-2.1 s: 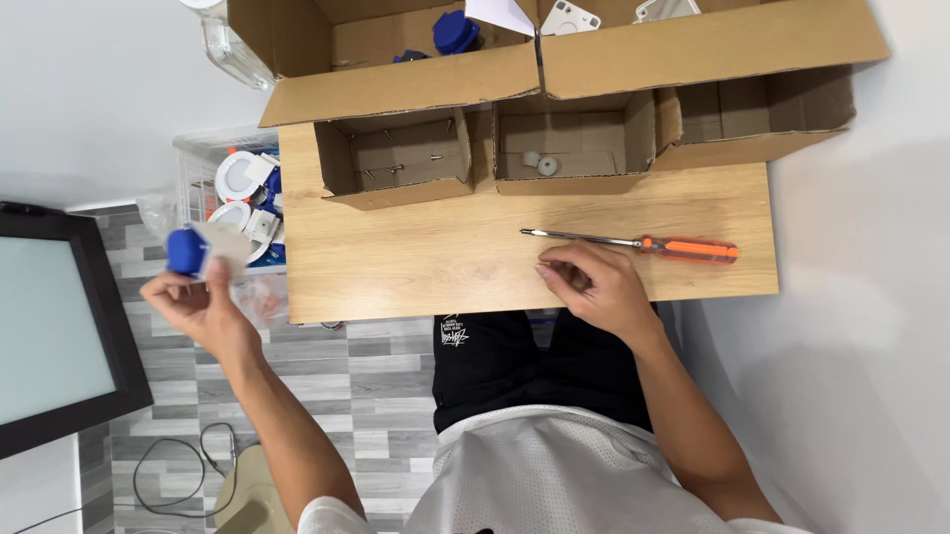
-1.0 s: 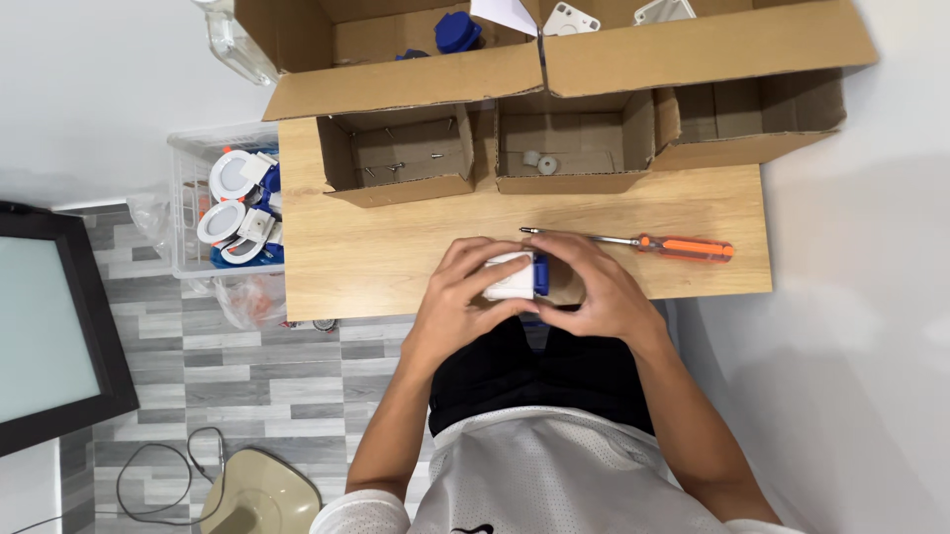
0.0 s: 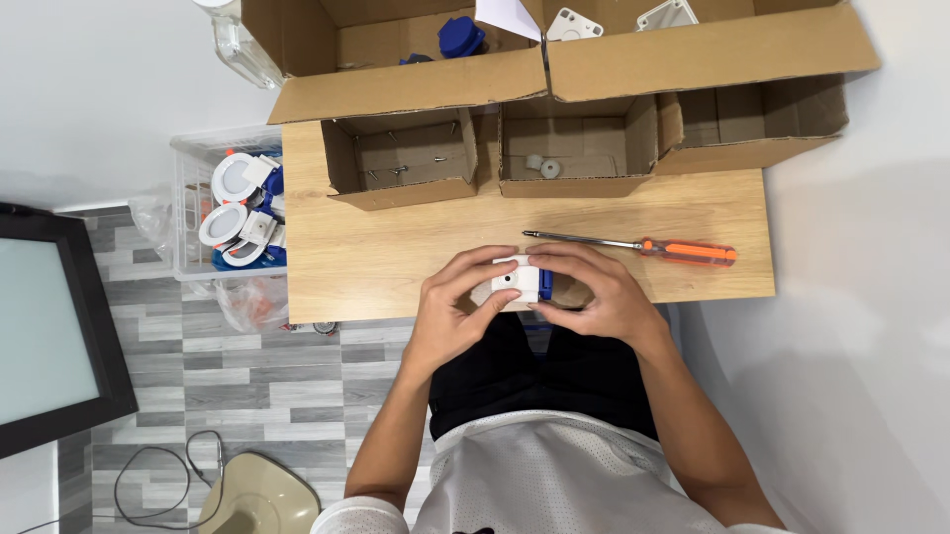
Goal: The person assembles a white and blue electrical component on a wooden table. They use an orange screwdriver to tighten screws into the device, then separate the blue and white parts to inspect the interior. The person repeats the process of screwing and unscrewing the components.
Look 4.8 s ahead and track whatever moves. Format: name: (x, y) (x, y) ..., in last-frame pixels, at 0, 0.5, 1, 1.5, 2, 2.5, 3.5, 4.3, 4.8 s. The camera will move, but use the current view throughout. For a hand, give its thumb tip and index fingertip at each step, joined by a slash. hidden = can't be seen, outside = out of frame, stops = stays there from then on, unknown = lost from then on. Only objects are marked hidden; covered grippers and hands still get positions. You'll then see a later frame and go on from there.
small white plastic gear: (481, 294) (480, 294) (482, 298) (485, 287) (487, 275) (495, 239) (510, 201) (547, 163) (532, 268)
left hand: (519, 292)/(517, 266) (516, 291)/(515, 265) (519, 292)/(502, 292) (510, 293)/(517, 271) (513, 288)/(503, 267) (516, 258)/(505, 233) (510, 213)/(513, 191) (532, 196)/(525, 179) (529, 250)/(529, 242)
right hand: (533, 303)/(528, 261) (533, 304)/(529, 262) (531, 303)/(528, 261) (532, 306)/(528, 262) (532, 307)/(528, 263) (531, 307)/(529, 264) (530, 308)/(529, 264) (530, 308)/(530, 264) (573, 298)/(579, 279)

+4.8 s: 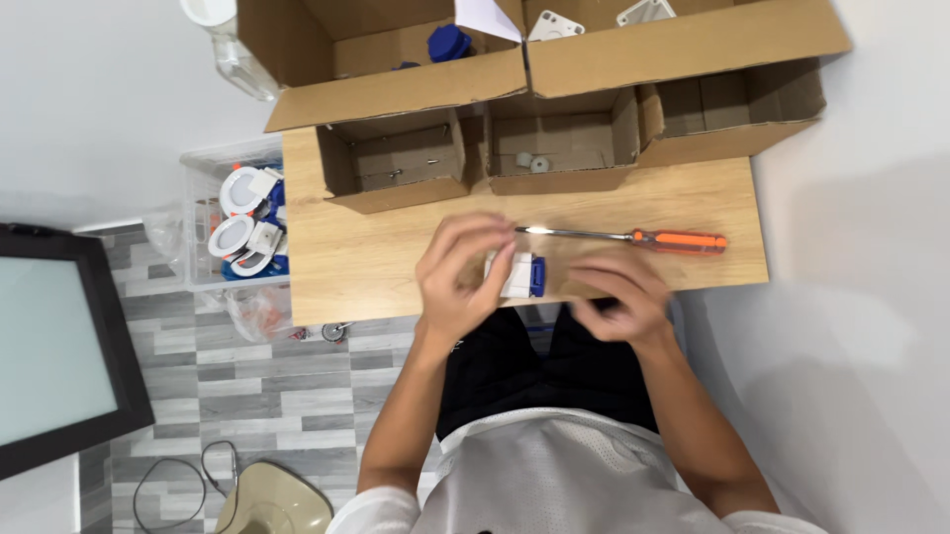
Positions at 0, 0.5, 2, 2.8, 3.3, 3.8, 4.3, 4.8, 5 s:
white and blue electrical component: (517, 276) (517, 276) (517, 276) (517, 276) (512, 284) (507, 257) stops
orange-handled screwdriver: (637, 237) (637, 237) (637, 237) (637, 237) (637, 237) (635, 251) (696, 277) (674, 282) (669, 281)
small white plastic gear: (527, 265) (519, 347) (559, 371) (559, 139) stops
left hand: (516, 244)/(515, 235) (515, 346)/(513, 338) (561, 375)/(560, 367) (519, 287)/(506, 249) (541, 314)/(532, 282) (525, 274)/(524, 248) stops
right hand: (564, 292)/(569, 272) (621, 271)/(627, 272) (573, 330)/(572, 314) (620, 337)/(618, 334) (657, 264)/(673, 246) (656, 264)/(673, 248) (759, 282)/(767, 278) (738, 281)/(747, 276) (731, 279)/(742, 274)

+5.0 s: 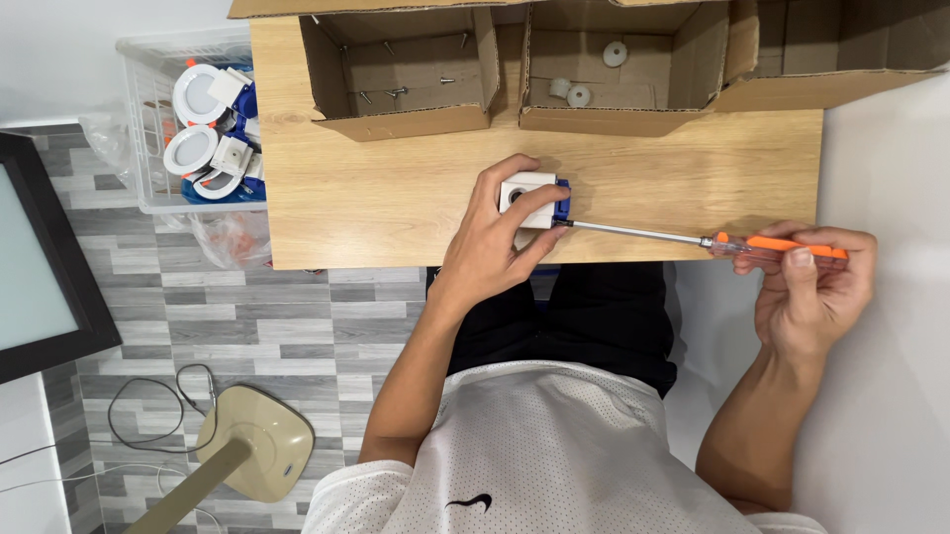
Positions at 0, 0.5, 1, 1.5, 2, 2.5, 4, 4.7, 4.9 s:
orange-handled screwdriver: (720, 243) (709, 245) (710, 238) (709, 242) (700, 245) (705, 241) (701, 248) stops
right hand: (796, 248)/(805, 242) (771, 231)/(772, 255) (747, 255)/(776, 244) (753, 245)/(762, 239) (759, 228)/(743, 243) (732, 264)/(767, 238) (750, 256)/(746, 228) (761, 256)/(748, 230) (749, 250)/(747, 244)

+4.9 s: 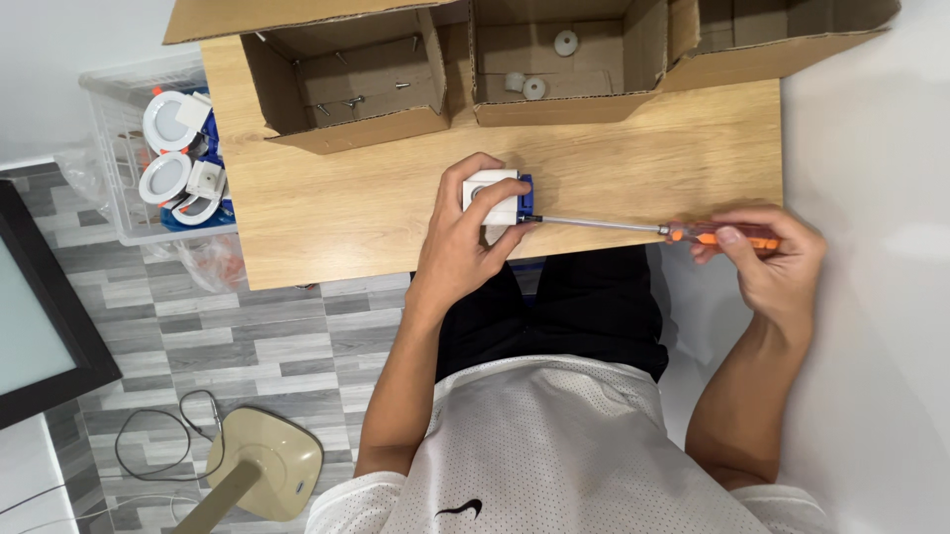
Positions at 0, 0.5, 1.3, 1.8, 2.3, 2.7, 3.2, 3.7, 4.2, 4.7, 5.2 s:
white and blue electrical component: (497, 197) (499, 198) (497, 197) (498, 198) (497, 199) (498, 203) (498, 203) (498, 203) (498, 203) (504, 206) (500, 220)
orange-handled screwdriver: (675, 230) (677, 231) (676, 233) (676, 234) (682, 237) (697, 247) (645, 257) (645, 259) (663, 254) (717, 228) (694, 238)
small metal screw: (525, 220) (528, 218) (529, 217) (530, 218) (533, 220) (547, 226) (487, 240) (304, 3) (358, 54) (396, 91) (396, 91)
left hand: (533, 219)/(526, 186) (535, 221)/(527, 185) (530, 221)/(524, 185) (530, 221)/(524, 186) (532, 223)/(523, 188) (495, 260)/(485, 223) (481, 254)/(487, 244) (286, 18)/(276, 9) (358, 82)/(336, 55) (539, 236)/(516, 178) (529, 250)/(516, 218)
right hand: (720, 227)/(718, 221) (731, 227)/(720, 207) (733, 217)/(711, 233) (713, 249)/(717, 211) (712, 258)/(733, 255) (728, 269)/(752, 268) (680, 278)/(700, 275) (682, 284)/(700, 278) (703, 274)/(718, 267) (791, 238)/(778, 230) (766, 238)/(763, 237)

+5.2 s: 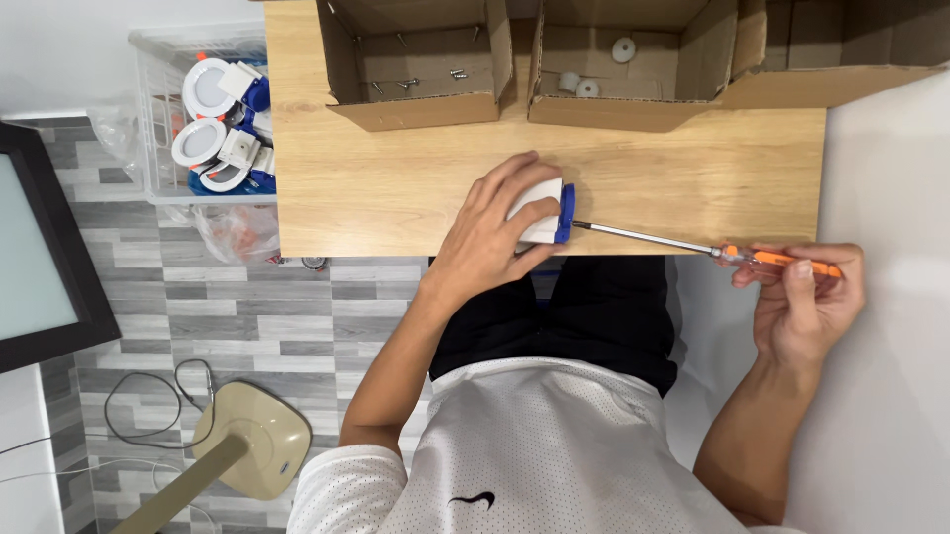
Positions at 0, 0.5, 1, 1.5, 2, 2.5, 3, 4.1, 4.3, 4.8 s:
orange-handled screwdriver: (724, 254) (716, 250) (708, 249) (703, 251) (707, 244) (705, 248) (705, 250) (709, 249) (709, 263) (706, 261)
small metal screw: hidden hidden hidden hidden hidden hidden hidden (570, 236) (569, 247) (563, 256)
right hand: (798, 259)/(794, 258) (785, 250)/(785, 252) (758, 252)/(762, 251) (731, 274)/(771, 234) (737, 261)/(761, 255) (745, 253)/(749, 245) (759, 240)/(748, 256) (737, 268)/(758, 238) (759, 249)/(747, 257) (766, 268)/(751, 246)

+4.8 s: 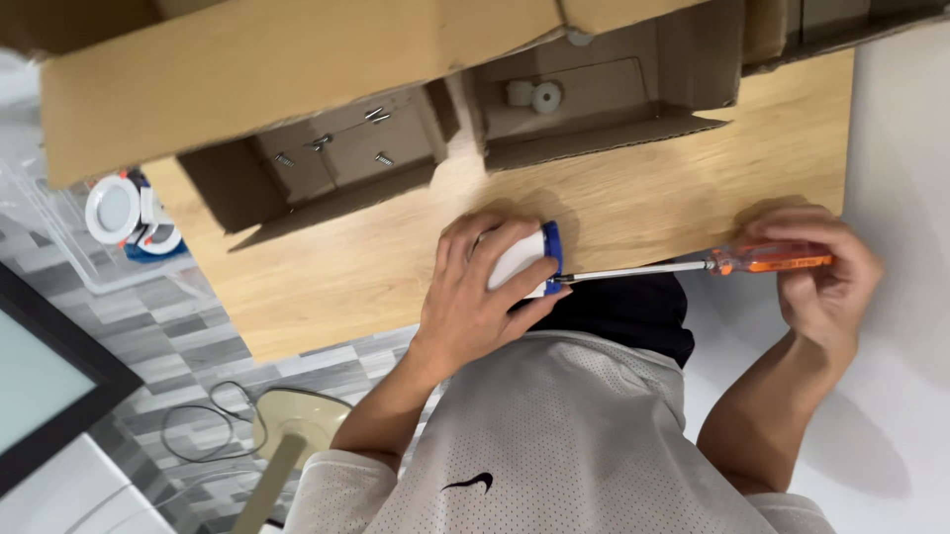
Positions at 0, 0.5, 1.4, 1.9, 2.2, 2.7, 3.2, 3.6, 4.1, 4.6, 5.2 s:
white and blue electrical component: (525, 261) (523, 261) (524, 276) (519, 281) (519, 278) (520, 281) (530, 297) (537, 311) (537, 311) (517, 268) (523, 297)
orange-handled screwdriver: (720, 263) (725, 262) (710, 247) (720, 247) (717, 247) (724, 252) (733, 258) (750, 253) (766, 222) (741, 229) (729, 247)
small metal screw: (557, 279) (544, 281) (528, 244) (541, 230) (543, 226) (538, 227) (552, 278) (494, 227) (399, 145) stops
left hand: (569, 286)/(552, 263) (570, 288)/(548, 261) (546, 291)/(551, 270) (543, 294)/(546, 278) (541, 293)/(544, 277) (554, 292)/(547, 277) (553, 324)/(564, 327) (501, 325)/(504, 311) (565, 322)/(533, 242) (566, 275)/(540, 250) (562, 304)/(549, 289)
right hand: (794, 277)/(768, 232) (769, 277)/(802, 259) (776, 243)/(768, 218) (747, 266)/(788, 252) (753, 251)/(765, 237) (750, 278)/(779, 269) (761, 283)/(793, 274) (778, 278)/(812, 271) (850, 229)/(824, 224) (811, 243)/(808, 225) (813, 245)/(809, 238)

